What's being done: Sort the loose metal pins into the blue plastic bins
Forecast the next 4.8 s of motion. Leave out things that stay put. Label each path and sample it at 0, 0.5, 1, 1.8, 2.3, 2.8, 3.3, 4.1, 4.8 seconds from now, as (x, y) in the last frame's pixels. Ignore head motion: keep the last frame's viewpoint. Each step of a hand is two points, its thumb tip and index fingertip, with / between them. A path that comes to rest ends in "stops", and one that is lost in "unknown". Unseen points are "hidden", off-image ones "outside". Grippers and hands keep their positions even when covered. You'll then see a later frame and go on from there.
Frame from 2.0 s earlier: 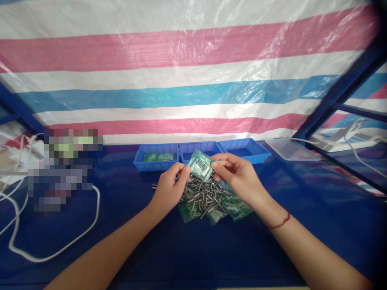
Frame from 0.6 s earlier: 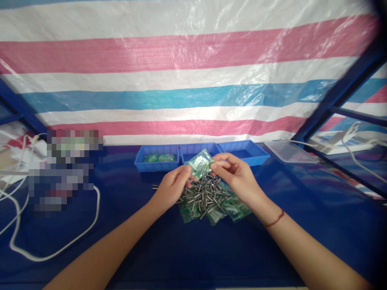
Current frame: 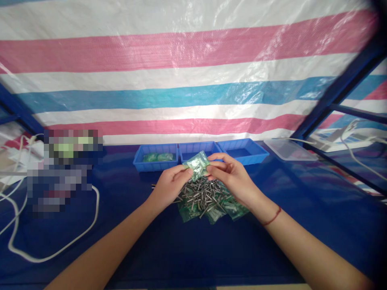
small green plastic bag of pins: (198, 165) (200, 168) (169, 147) hidden hidden hidden hidden hidden hidden
small green plastic bag of pins: hidden hidden (228, 191) (228, 191) (228, 191) (228, 173) (207, 173) (201, 167) (196, 159)
left hand: (194, 171)/(197, 176) (196, 175)/(197, 165) (168, 153)/(163, 143) (156, 155)/(155, 154) (174, 161)/(176, 162) (199, 185)/(202, 186) (200, 181)/(195, 187) (193, 171)/(194, 168) (182, 163)/(181, 154)
right hand: (208, 169)/(209, 162) (205, 173)/(204, 168) (217, 161)/(215, 161) (221, 169)/(218, 172) (233, 186)/(241, 192) (233, 164)/(234, 169) (216, 165)/(214, 166) (218, 159)/(214, 166) (218, 166)/(215, 160)

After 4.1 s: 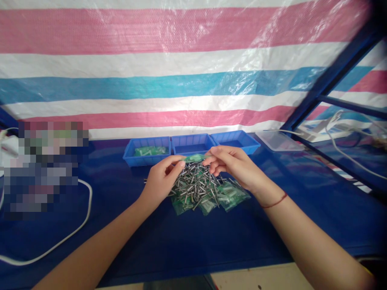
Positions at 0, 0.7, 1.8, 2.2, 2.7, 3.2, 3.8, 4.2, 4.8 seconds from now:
small green plastic bag of pins: (193, 160) (188, 152) (152, 152) (142, 152) (140, 147) (141, 147) (140, 151) stops
small green plastic bag of pins: (230, 194) (230, 194) (230, 194) (230, 194) (230, 194) (230, 194) (230, 194) (217, 176) (197, 163)
left hand: (185, 165)/(186, 162) (173, 156)/(173, 147) (146, 150)/(147, 151) (147, 149)/(148, 148) (132, 143)/(132, 138) (133, 142)/(136, 139) (137, 149)/(139, 147) (168, 155)/(169, 153) (187, 170)/(187, 177)
right hand: (210, 151)/(206, 159) (210, 158)/(207, 152) (220, 154)/(217, 156) (228, 174)/(232, 181) (231, 186)/(231, 187) (228, 180)/(228, 182) (227, 179)/(226, 182) (218, 161)/(222, 165) (205, 156)/(206, 158)

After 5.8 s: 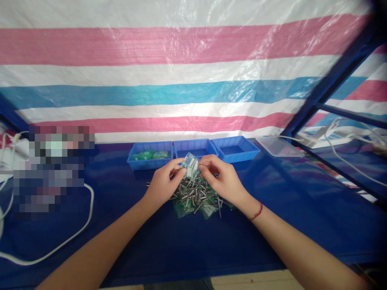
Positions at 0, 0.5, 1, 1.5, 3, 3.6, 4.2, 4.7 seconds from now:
small green plastic bag of pins: (190, 165) (143, 149) hidden hidden hidden hidden hidden hidden
small green plastic bag of pins: (235, 199) (235, 199) (235, 199) (235, 199) (209, 166) (205, 160) stops
left hand: (185, 170)/(185, 160) (136, 147)/(138, 146) (149, 153)/(149, 155) (182, 171)/(184, 170) (191, 162)/(192, 167) (192, 163)/(191, 166) (190, 159)/(191, 163) (192, 164)/(191, 163)
right hand: (201, 169)/(200, 169) (205, 167)/(202, 160) (209, 164)/(205, 165) (227, 169)/(230, 173) (209, 163)/(213, 174) (211, 161)/(210, 164) (212, 157)/(207, 158) (207, 163)/(208, 160)

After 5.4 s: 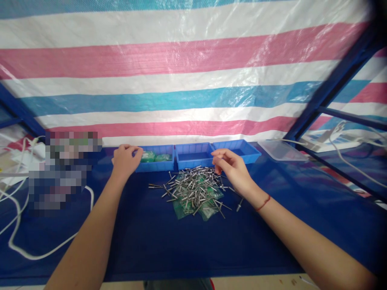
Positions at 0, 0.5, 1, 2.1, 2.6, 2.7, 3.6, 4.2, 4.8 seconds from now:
left hand: (141, 151)/(141, 150) (148, 148)/(148, 146) (189, 180)/(190, 166) (179, 164)/(181, 161) (178, 163)/(179, 161) (177, 163)/(179, 162) (183, 192)/(173, 198) (180, 210)/(179, 206) (178, 202)/(183, 202)
right hand: (214, 159)/(214, 157) (232, 154)/(231, 153) (275, 227)/(276, 212) (226, 162)/(221, 158) (223, 163)/(218, 161) (222, 164)/(219, 161) (193, 203)/(188, 190) (192, 211)/(188, 203) (190, 232)/(196, 224)

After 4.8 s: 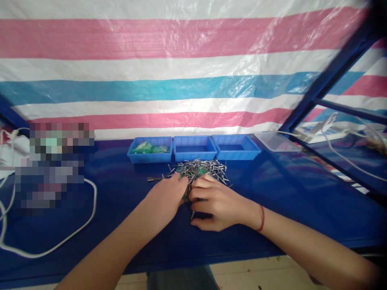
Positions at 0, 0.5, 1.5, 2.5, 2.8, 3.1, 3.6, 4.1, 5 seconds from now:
small green plastic bag of pins: hidden hidden hidden hidden hidden hidden (192, 169) (201, 160) (203, 159)
left hand: (180, 194)/(185, 194) (183, 192)/(185, 194) (182, 191)/(181, 191) (184, 191)/(181, 192) (189, 186)/(184, 188) (190, 180)/(184, 183) (190, 164)/(188, 165) (193, 160)/(191, 166) (195, 163)/(192, 158)
right hand: (194, 223)/(199, 215) (189, 204)/(192, 199) (190, 198)/(189, 192) (191, 191)/(191, 190) (195, 186)/(194, 189) (200, 176)/(201, 178) (197, 176)/(197, 175) (209, 160)/(208, 169) (209, 163)/(207, 157)

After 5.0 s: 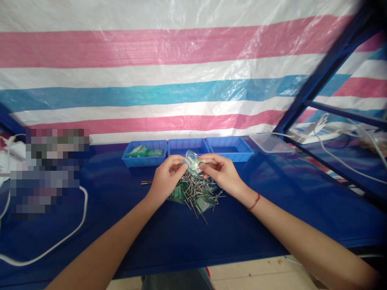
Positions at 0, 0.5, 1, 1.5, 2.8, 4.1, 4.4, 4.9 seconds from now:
small green plastic bag of pins: (192, 163) (193, 162) (142, 141) hidden (140, 151) stops
small green plastic bag of pins: (177, 194) (177, 194) (177, 194) (177, 194) (175, 173) (191, 159) (192, 157) (194, 163)
left hand: (187, 167)/(185, 161) (186, 166)/(186, 161) (139, 142)/(135, 137) (151, 148)/(151, 148) (170, 174)/(169, 173) (184, 161)/(183, 166) (187, 167)/(184, 150) (190, 168)/(187, 156)
right hand: (200, 167)/(198, 160) (201, 166)/(199, 159) (203, 164)/(202, 159) (203, 168)/(200, 165) (198, 181)/(197, 185) (198, 174)/(200, 154) (202, 168)/(204, 151) (204, 164)/(205, 167)

